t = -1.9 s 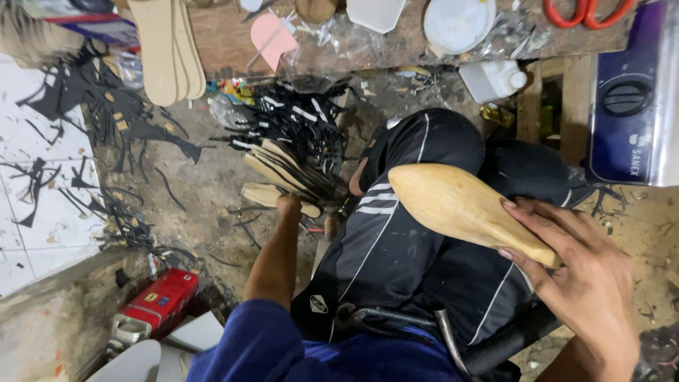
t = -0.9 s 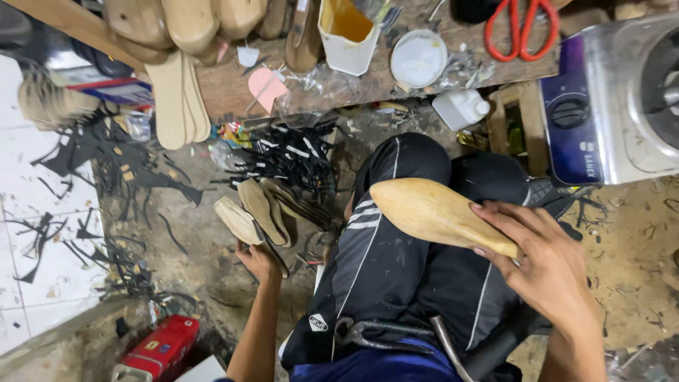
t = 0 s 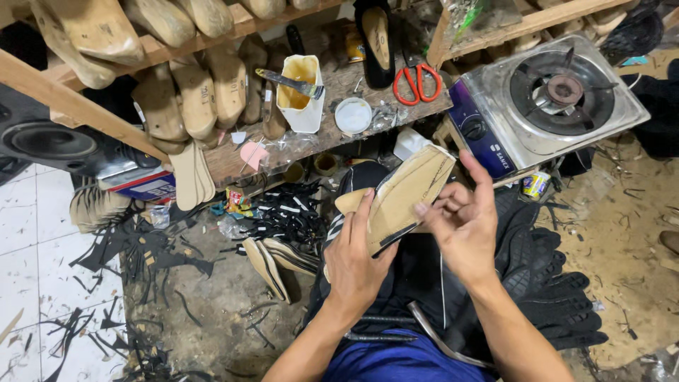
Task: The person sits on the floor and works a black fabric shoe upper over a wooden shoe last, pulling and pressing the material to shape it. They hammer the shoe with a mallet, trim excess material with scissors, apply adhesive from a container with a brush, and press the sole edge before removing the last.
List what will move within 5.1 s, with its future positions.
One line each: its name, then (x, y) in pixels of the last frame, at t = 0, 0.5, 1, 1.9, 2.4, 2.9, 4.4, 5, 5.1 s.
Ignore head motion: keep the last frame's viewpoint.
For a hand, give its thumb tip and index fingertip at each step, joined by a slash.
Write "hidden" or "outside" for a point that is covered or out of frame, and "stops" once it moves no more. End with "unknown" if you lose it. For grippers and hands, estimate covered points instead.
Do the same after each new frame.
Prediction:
wooden shoe last: (352, 203) (352, 203) (352, 203) (406, 214) (402, 213) (396, 198) (387, 161) (417, 186) (416, 192)
black and tan insole: (401, 199) (400, 194) (402, 194) (336, 212) (358, 165) (353, 127) hidden (423, 188) (418, 190)
left hand: (395, 243)/(368, 188) (393, 236)/(367, 182) (394, 239)/(369, 181) (306, 201)/(329, 176) (349, 198)/(373, 175) (380, 180)/(385, 162) (384, 154)/(384, 129) (435, 204)/(438, 165) (425, 190)/(431, 155)
right hand: (420, 208)/(462, 155) (407, 231)/(410, 218) (411, 238)/(412, 228) (419, 250)/(423, 215) (413, 262)/(421, 233) (424, 252)/(428, 213) (423, 245)/(442, 195) (435, 217)/(438, 196) (415, 218)/(419, 195)

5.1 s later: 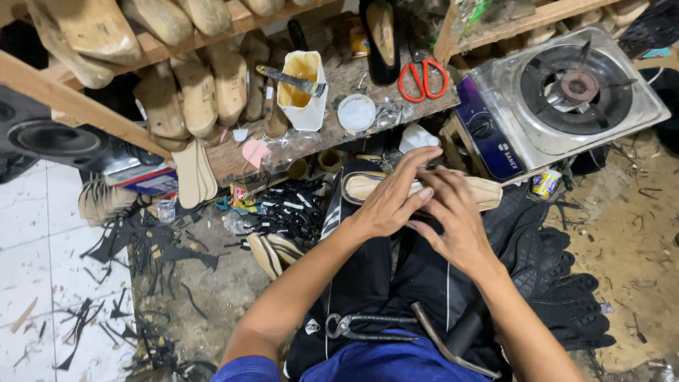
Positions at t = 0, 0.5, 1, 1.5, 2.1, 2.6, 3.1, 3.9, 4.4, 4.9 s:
wooden shoe last: (419, 193) (415, 191) (416, 192) (415, 191) (414, 186) (409, 182) (414, 182) (416, 185) (419, 186) (420, 181)
black and tan insole: (421, 191) (412, 190) (413, 192) (412, 191) (410, 200) (406, 197) (414, 198) (420, 198) (422, 200) (424, 194)
left hand: (428, 192)/(434, 156) (382, 210)/(369, 168) (377, 209)/(368, 174) (371, 208)/(364, 177) (362, 216)/(354, 185) (359, 211)/(351, 180) (365, 213)/(358, 180) (366, 216)/(362, 182) (368, 218)/(362, 184) (371, 212)/(365, 178)
right hand: (418, 219)/(422, 196) (412, 212)/(412, 194) (413, 216)/(403, 192) (409, 218)/(403, 183) (475, 196)/(483, 189) (475, 191)/(480, 191) (483, 193)/(490, 192) (400, 104)/(394, 97) (392, 101)/(391, 97) (401, 122)/(398, 117)

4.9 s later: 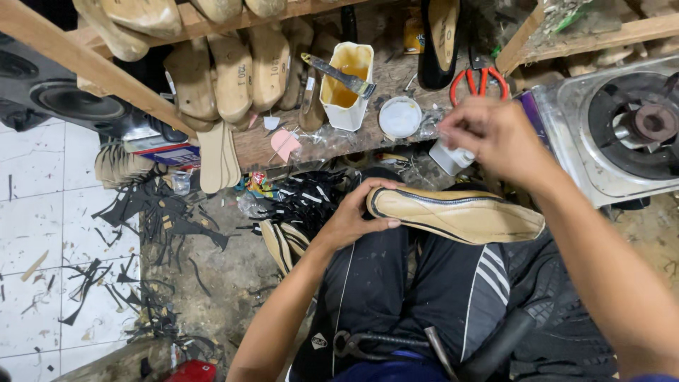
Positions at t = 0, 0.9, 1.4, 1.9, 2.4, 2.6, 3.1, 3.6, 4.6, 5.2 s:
wooden shoe last: (454, 202) (465, 204) (466, 202) (464, 201) (453, 199) (456, 199) (448, 200) (460, 201) (456, 207) (457, 265)
black and tan insole: (456, 216) (474, 212) (475, 212) (473, 210) (455, 211) (457, 211) (432, 204) (467, 213) (461, 216) (441, 171)
black-handled cobbler's hammer: (496, 348) (496, 348) (496, 348) (496, 348) (479, 369) (495, 325) (449, 233) (418, 221) (463, 340) (512, 342)
left hand: (396, 225)/(395, 188) (403, 222)/(398, 183) (402, 222)/(398, 183) (399, 218)/(396, 178) (397, 217)/(394, 180) (400, 217)/(397, 180) (399, 218)/(397, 181) (399, 218)/(398, 179) (423, 228)/(461, 199) (461, 272)/(478, 194)
right hand: (446, 137)/(444, 131) (397, 198)/(393, 189) (391, 200)/(393, 190) (396, 216)/(388, 191) (498, 380)/(475, 350) (498, 352)/(487, 317) (428, 235)/(426, 219) (417, 235)/(424, 214) (483, 335)/(479, 328) (428, 315)/(478, 290)

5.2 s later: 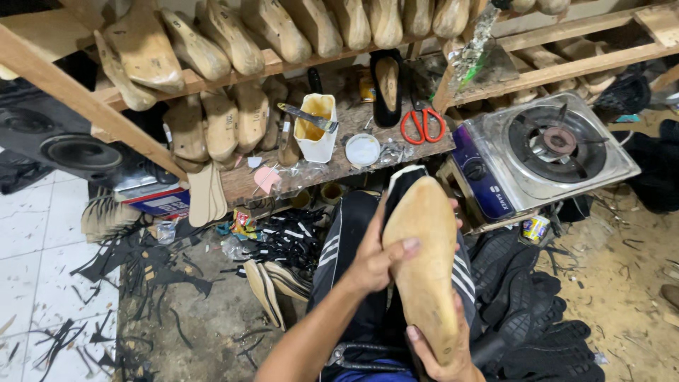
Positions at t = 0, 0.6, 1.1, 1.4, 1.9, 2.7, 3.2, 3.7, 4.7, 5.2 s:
wooden shoe last: (426, 265) (408, 274) (405, 266) (384, 258) (355, 248) (366, 264) (381, 298) (378, 308) (359, 308) (361, 279)
black and tan insole: (401, 185) (394, 199) (381, 196) (356, 185) (319, 181) (356, 192) (391, 225) (389, 240) (379, 252) (325, 197)
red-handled scissors: (420, 117) (420, 117) (420, 117) (420, 117) (420, 117) (455, 172) (431, 284) (430, 282) (451, 283) (451, 293)
left hand: (420, 251)/(428, 192) (399, 256)/(411, 200) (399, 232)/(397, 200) (374, 207)/(372, 197) (334, 196)/(339, 196) (362, 218)/(361, 209) (389, 255)/(393, 239) (394, 272)/(396, 254) (391, 286)/(392, 268) (337, 221)/(337, 206)
right hand: (413, 331)/(453, 295) (404, 335)/(443, 307) (406, 328)/(436, 293) (391, 325)/(412, 277) (428, 157)/(426, 150) (435, 180)/(440, 189) (416, 285)/(427, 262) (423, 290)/(432, 268) (442, 292)/(456, 281) (423, 345)/(427, 295)

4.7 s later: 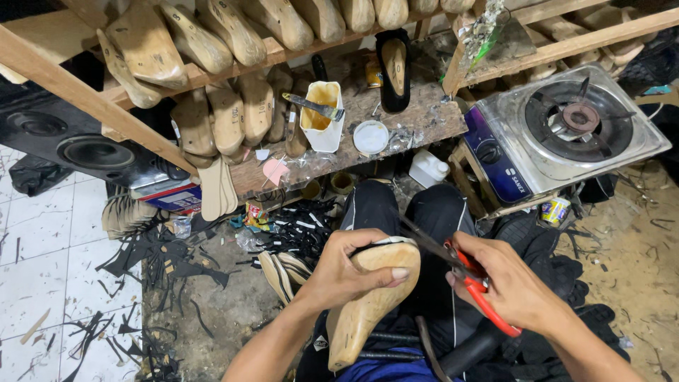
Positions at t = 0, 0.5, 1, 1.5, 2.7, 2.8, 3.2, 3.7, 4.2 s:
wooden shoe last: (371, 297) (373, 269) (470, 261) (377, 213) (311, 197) (308, 199) (301, 198) (311, 206) (330, 223)
black and tan insole: (390, 241) (334, 187) hidden hidden (395, 197) (393, 196) (382, 192) (381, 187) hidden
red-handled scissors: (465, 271) (464, 281) (593, 247) (479, 241) (432, 271) (432, 269) (431, 264) (432, 243) (431, 109)
left hand: (403, 275)/(404, 256) (347, 212)/(346, 196) (384, 271)/(373, 236) (418, 276)/(412, 240) (386, 250)/(367, 221) (390, 252)/(371, 222) (363, 223)/(352, 203) (364, 219)/(357, 202) (371, 244)/(363, 229)
right hand: (456, 280)/(470, 268) (438, 332)/(441, 282) (568, 249)/(535, 235) (456, 250)/(450, 243) (417, 274)/(429, 278) (419, 274)/(428, 276) (409, 266)/(423, 266) (415, 239)/(429, 246) (430, 121)/(440, 108)

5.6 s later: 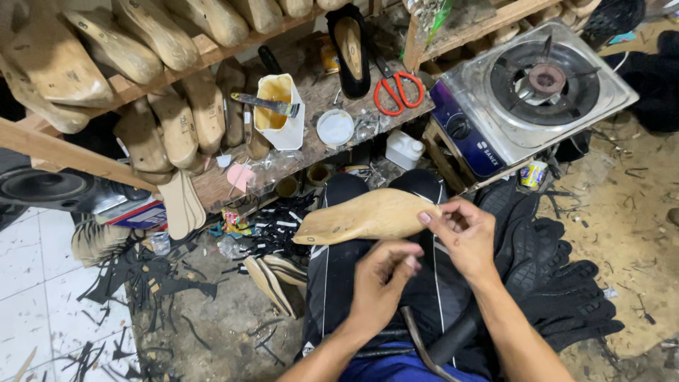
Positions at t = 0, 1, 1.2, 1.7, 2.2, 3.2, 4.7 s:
wooden shoe last: (368, 218) (354, 221) (355, 217) (355, 219) (361, 208) (365, 209) (379, 213)
black and tan insole: hidden (402, 193) (398, 192) (391, 192) (384, 175) hidden hidden
left hand: (412, 255)/(414, 239) (408, 215)/(402, 193) (402, 212)/(396, 192) (393, 209)/(388, 190) (391, 195)/(386, 169) (429, 226)/(430, 195) (310, 226)/(307, 214)
right hand: (424, 215)/(432, 214) (431, 195)/(427, 193) (427, 198)/(420, 191) (434, 184)/(432, 185) (397, 201)/(399, 178) (438, 200)/(437, 205) (426, 343)/(426, 327)

